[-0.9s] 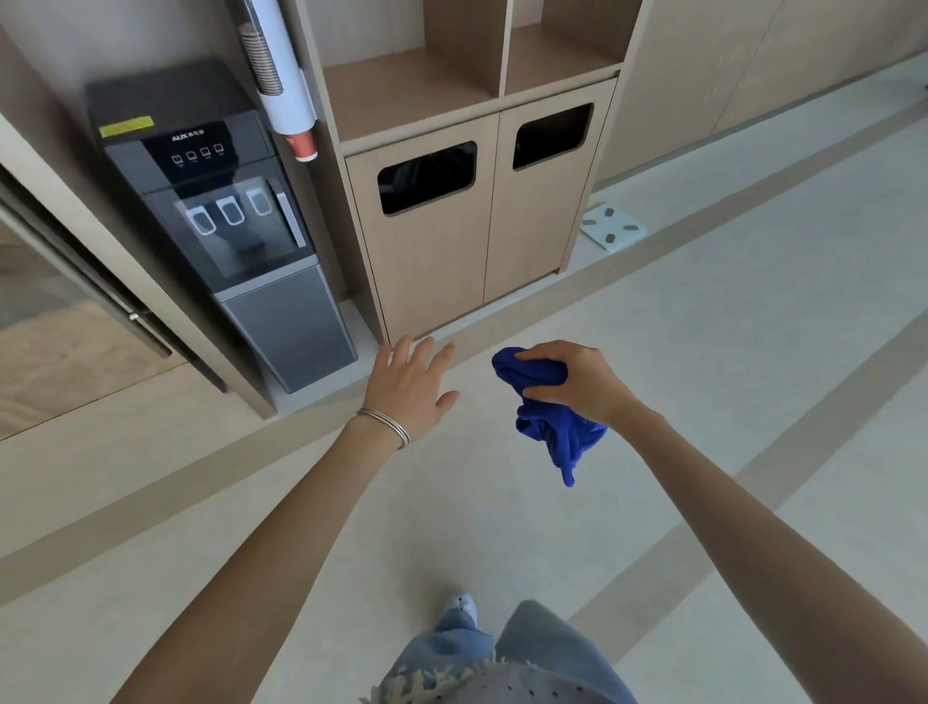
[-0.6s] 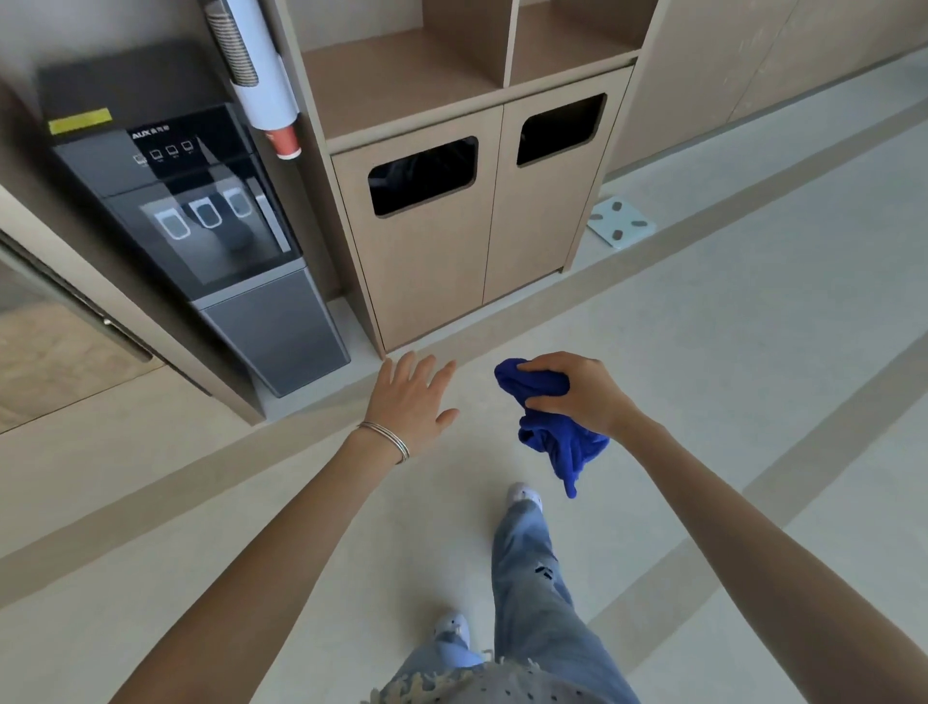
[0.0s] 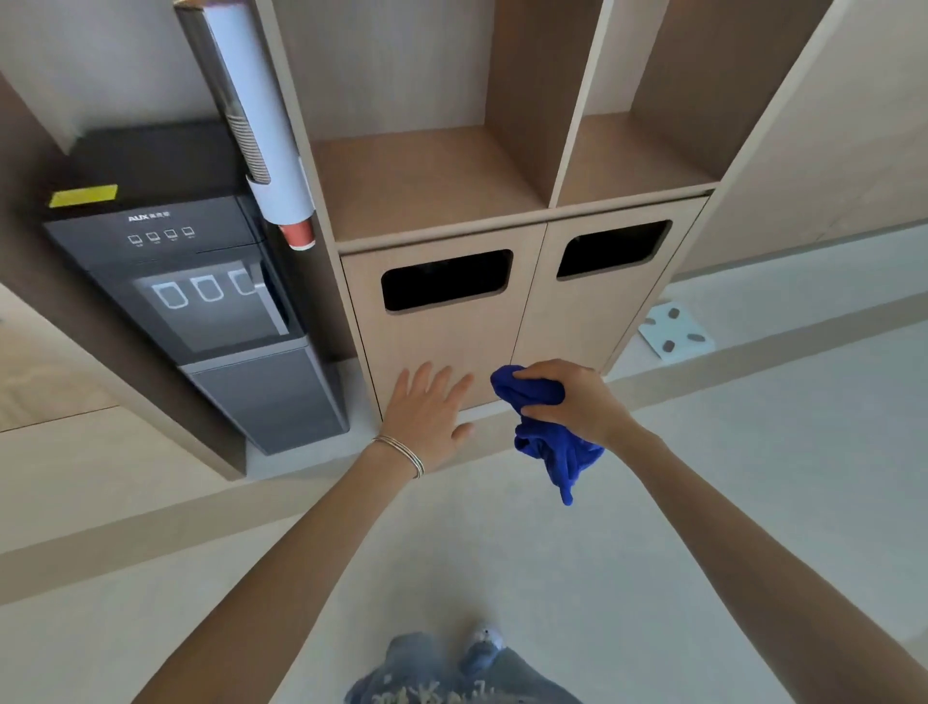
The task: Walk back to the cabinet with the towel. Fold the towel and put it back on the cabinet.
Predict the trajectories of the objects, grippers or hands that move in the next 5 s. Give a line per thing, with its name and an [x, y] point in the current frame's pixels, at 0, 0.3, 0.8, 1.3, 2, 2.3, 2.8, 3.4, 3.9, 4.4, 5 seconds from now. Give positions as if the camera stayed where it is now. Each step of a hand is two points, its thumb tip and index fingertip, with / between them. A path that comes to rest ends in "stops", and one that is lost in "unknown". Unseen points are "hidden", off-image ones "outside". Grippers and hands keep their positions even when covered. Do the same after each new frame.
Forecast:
blue towel: [548, 430] [546, 380] [511, 259] [484, 202] [474, 193] [477, 189] [486, 192] [455, 188] [464, 185] [458, 192] [467, 185]
left hand: [473, 417]/[469, 366] [474, 368]/[469, 324] [457, 258]/[454, 225] [438, 221]/[432, 192] [429, 210]/[415, 185] [450, 195]/[437, 172] [470, 188]/[468, 168] [422, 178]/[414, 188] [470, 202]/[451, 189] [422, 195]/[416, 196] [455, 169]/[452, 165]
right hand: [524, 410]/[514, 377] [525, 363]/[514, 336] [494, 242]/[488, 221] [469, 188]/[462, 169] [461, 188]/[444, 170] [492, 187]/[477, 170] [510, 188]/[502, 178] [487, 189]/[476, 175] [490, 210]/[479, 199] [503, 189]/[491, 193] [482, 178]/[467, 154]

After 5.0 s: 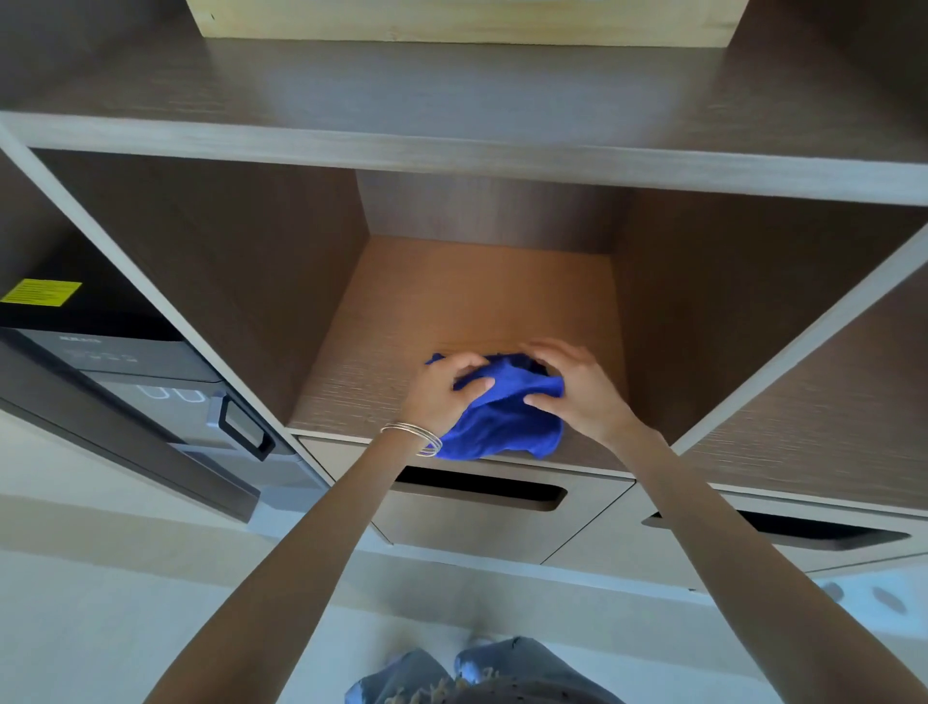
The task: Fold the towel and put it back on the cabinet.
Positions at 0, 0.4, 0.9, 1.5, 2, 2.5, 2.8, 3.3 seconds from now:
blue towel: [499, 408] [483, 413] [461, 439] [469, 427] [504, 400] [532, 384] [540, 359] [557, 302]
left hand: [485, 380]/[485, 368] [434, 388]/[436, 385] [423, 509]/[426, 492] [416, 373]/[419, 350] [472, 413]/[483, 386] [491, 430]/[510, 404] [506, 406]/[516, 376] [546, 359]/[535, 317]
right hand: [529, 401]/[521, 352] [516, 404]/[534, 406] [501, 499]/[493, 484] [523, 383]/[510, 359] [537, 429]/[527, 404] [567, 446]/[565, 420] [564, 415]/[564, 384] [590, 357]/[579, 316]

